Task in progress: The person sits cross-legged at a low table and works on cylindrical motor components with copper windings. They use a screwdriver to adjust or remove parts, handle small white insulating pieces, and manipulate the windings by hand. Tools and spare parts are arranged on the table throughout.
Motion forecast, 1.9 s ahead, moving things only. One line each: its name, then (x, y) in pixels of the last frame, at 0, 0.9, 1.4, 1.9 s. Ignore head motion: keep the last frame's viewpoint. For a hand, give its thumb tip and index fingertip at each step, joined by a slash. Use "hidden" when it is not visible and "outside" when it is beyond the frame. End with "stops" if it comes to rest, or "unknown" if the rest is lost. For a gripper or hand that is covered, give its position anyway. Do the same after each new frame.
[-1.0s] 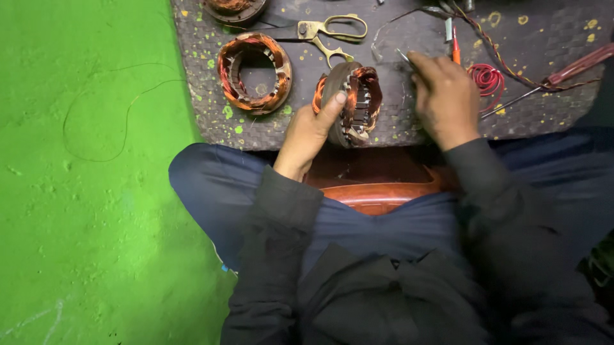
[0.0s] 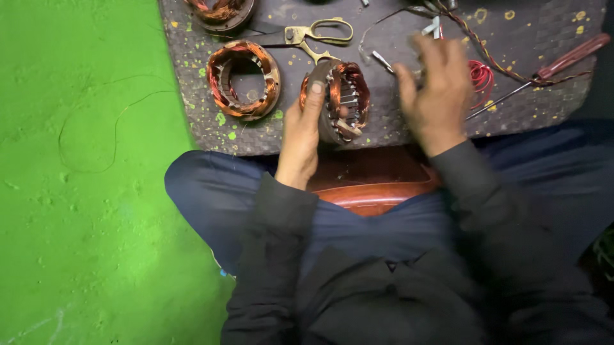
motor stator with copper windings: (336, 102) (342, 98) (348, 100) (355, 95)
left hand: (316, 85)/(334, 82) (324, 79)/(336, 74) (341, 84)/(350, 83) (364, 87)/(360, 86)
right hand: (398, 70)/(413, 44) (364, 86)/(371, 78) (369, 95)/(368, 81) (363, 97)/(371, 82)

